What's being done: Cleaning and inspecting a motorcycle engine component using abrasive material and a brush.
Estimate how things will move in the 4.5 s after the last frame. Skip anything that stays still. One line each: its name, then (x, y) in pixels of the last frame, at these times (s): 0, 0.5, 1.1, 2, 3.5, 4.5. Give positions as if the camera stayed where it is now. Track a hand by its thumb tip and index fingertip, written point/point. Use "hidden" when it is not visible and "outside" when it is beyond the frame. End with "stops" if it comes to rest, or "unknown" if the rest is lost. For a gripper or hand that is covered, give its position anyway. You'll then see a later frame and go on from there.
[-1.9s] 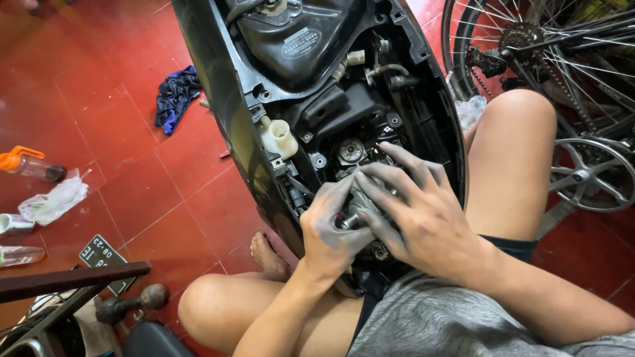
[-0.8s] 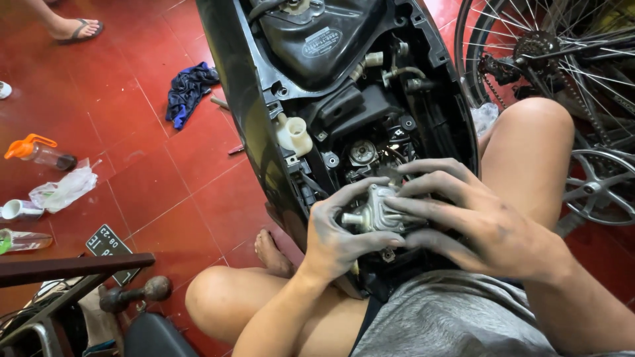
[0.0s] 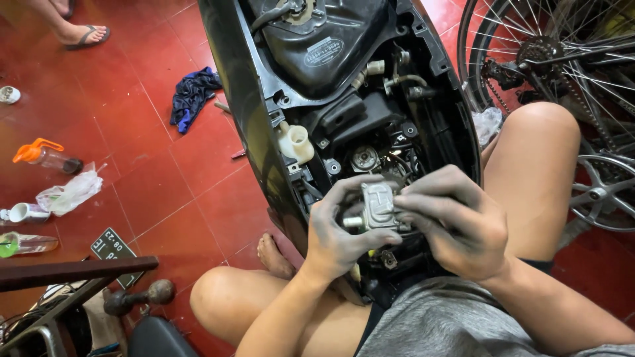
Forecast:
silver metal engine valve: (378, 208) (389, 200) (370, 181) (351, 78) (338, 85) (340, 70)
small piece of gray sandpaper: hidden hidden (400, 168) (382, 70) hidden (376, 73)
left hand: (398, 244)/(377, 181) (414, 226)/(388, 171) (403, 209)/(363, 150) (388, 118)/(338, 44) (363, 100)/(320, 55) (374, 104)/(325, 39)
right hand: (403, 214)/(401, 201) (411, 190)/(406, 187) (428, 195)/(416, 175) (393, 83)/(381, 53) (377, 93)/(358, 68) (377, 91)/(369, 64)

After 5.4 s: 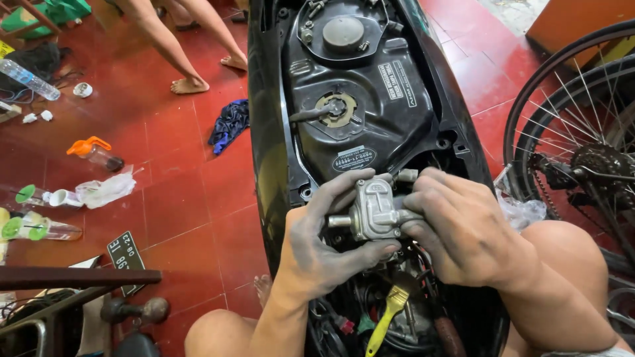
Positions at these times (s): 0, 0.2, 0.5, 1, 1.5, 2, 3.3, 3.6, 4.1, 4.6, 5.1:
silver metal engine valve: (374, 210) (383, 220) (370, 214) (364, 210) (384, 216) (375, 214) (374, 228) (373, 228) (377, 220) (377, 231) (367, 215)
small piece of gray sandpaper: (407, 210) hidden hidden hidden hidden hidden hidden (441, 251) (452, 199) (424, 192) (433, 179)
left hand: (395, 257)/(366, 173) (394, 252)/(382, 191) (397, 252)/(362, 177) (387, 245)/(356, 177) (409, 257)/(372, 176) (400, 256)/(367, 177) (391, 264)/(368, 192) (384, 261)/(369, 191) (401, 259)/(369, 192) (398, 272)/(368, 193) (388, 254)/(360, 197)
right hand: (408, 224)/(403, 209) (415, 216)/(407, 212) (408, 221)/(401, 212) (396, 214)/(392, 190) (413, 210)/(417, 223) (406, 217)/(412, 224) (415, 239)/(411, 231) (418, 238)/(424, 236) (481, 186)/(446, 168) (438, 203)/(439, 183) (451, 174)/(470, 154)

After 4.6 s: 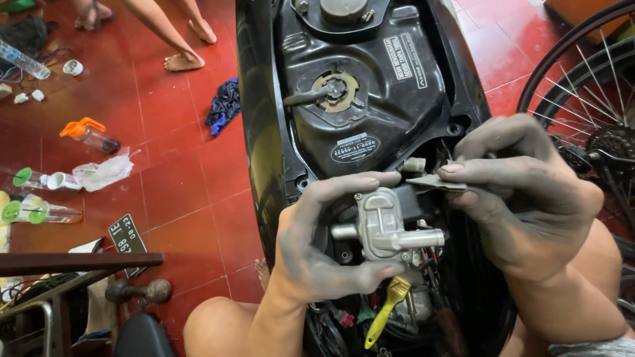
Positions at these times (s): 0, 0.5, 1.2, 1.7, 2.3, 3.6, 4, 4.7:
silver metal engine valve: (380, 226) (368, 209) (322, 201) (316, 214) (326, 214) (352, 201) (347, 210) (337, 231)
small piece of gray sandpaper: (435, 182) (446, 167) (460, 154) (447, 158) (467, 174) hidden (437, 211) hidden
left hand: (402, 272)/(370, 184) (391, 252)/(361, 188) (282, 198)/(299, 140) (280, 180)/(330, 166) (287, 220)/(347, 178) (371, 230)/(362, 161) (352, 234)/(363, 171) (327, 255)/(345, 194)
right hand: (450, 194)/(452, 172) (467, 162)/(491, 139) (458, 167)/(485, 127) (458, 178)/(445, 133) (482, 187)/(471, 169) (394, 232)/(383, 213) (403, 210)/(399, 191) (393, 236)/(376, 220)

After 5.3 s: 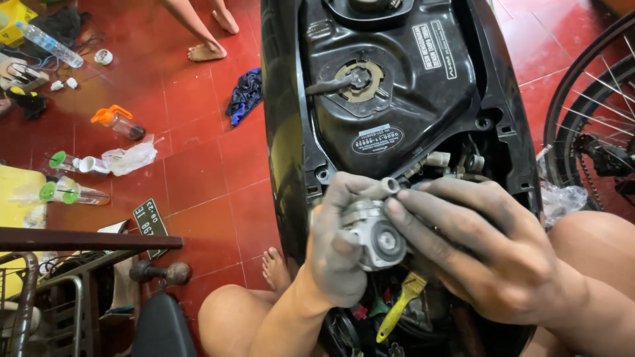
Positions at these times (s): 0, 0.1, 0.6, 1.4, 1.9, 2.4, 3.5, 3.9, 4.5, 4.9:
silver metal engine valve: (375, 234) (379, 240) (384, 241) (380, 246) (383, 237) (381, 247) (374, 222) (388, 221) (391, 207) (374, 237)
small piece of gray sandpaper: hidden hidden hidden hidden hidden (434, 271) hidden hidden hidden (433, 212)
left hand: (345, 243)/(381, 194) (347, 242)/(393, 197) (340, 233)/(397, 202) (334, 249)/(386, 212) (345, 236)/(392, 203) (334, 251)/(384, 211) (425, 275)/(363, 179) (428, 244)/(384, 188) (409, 244)/(367, 185) (424, 279)/(366, 205)
right hand: (403, 244)/(393, 208) (415, 247)/(403, 219) (423, 260)/(413, 233) (420, 264)/(414, 242) (423, 254)/(403, 221) (422, 266)/(440, 259) (476, 216)/(481, 196) (429, 241)/(424, 224) (449, 226)/(462, 211) (454, 217)/(465, 197)

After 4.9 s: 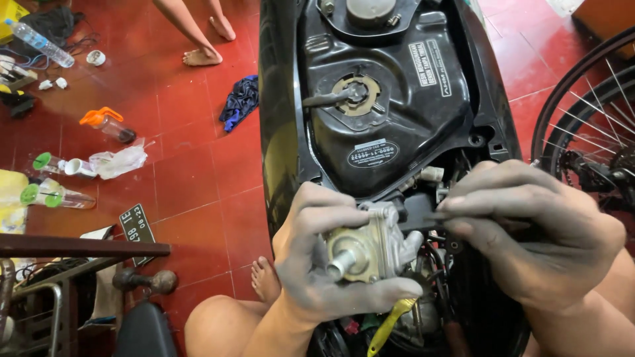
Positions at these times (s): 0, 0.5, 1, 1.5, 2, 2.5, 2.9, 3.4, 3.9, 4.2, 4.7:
silver metal engine valve: (369, 248) (385, 256) (384, 261) (380, 250) (387, 254) (370, 230) (366, 235) (372, 228) (379, 234) (360, 222) (360, 221)
small piece of gray sandpaper: (427, 222) (475, 239) hidden hidden hidden (459, 240) (450, 236) (438, 231) (435, 240) (399, 254) (393, 263)
left hand: (418, 290)/(361, 215) (437, 294)/(386, 228) (442, 309)/(377, 237) (429, 277)/(371, 230) (435, 297)/(381, 240) (397, 289)/(356, 186) (414, 299)/(389, 178) (409, 258)/(382, 189) (413, 266)/(385, 193) (398, 243)/(352, 191) (398, 239)/(349, 193)
right hand: (447, 227)/(458, 208) (440, 251)/(454, 227) (435, 265)/(412, 238) (422, 266)/(399, 240) (418, 258)/(400, 233) (424, 252)/(412, 246) (410, 249)/(403, 234) (409, 241)/(407, 221) (413, 232)/(420, 212) (394, 269)/(381, 227) (382, 268)/(377, 237)

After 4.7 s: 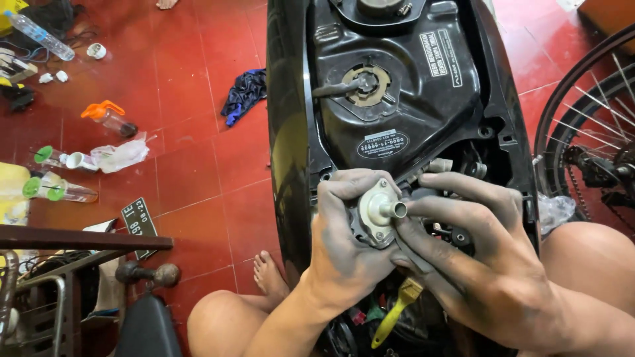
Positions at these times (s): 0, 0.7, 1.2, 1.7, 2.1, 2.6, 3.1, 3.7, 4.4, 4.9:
silver metal engine valve: (379, 214) (379, 216) (382, 218) (370, 208) (362, 212) (384, 221) (386, 233) (393, 213) (402, 223) (395, 233)
small piece of gray sandpaper: (413, 256) hidden hidden hidden hidden (401, 204) (502, 206) (478, 213) (463, 229) (447, 233)
left hand: (416, 232)/(370, 185) (418, 247)/(370, 191) (422, 251)/(365, 189) (406, 234)/(357, 179) (404, 232)/(348, 189) (421, 249)/(373, 189) (422, 262)/(375, 198) (428, 251)/(399, 172) (434, 259)/(401, 173) (437, 267)/(405, 176)
right hand: (400, 261)/(397, 229) (397, 257)/(389, 197) (390, 263)/(383, 193) (383, 284)/(381, 201) (379, 288)/(376, 210) (393, 277)/(387, 185) (471, 218)/(461, 208) (458, 232)/(469, 213) (449, 246)/(454, 227) (455, 243)/(455, 223)

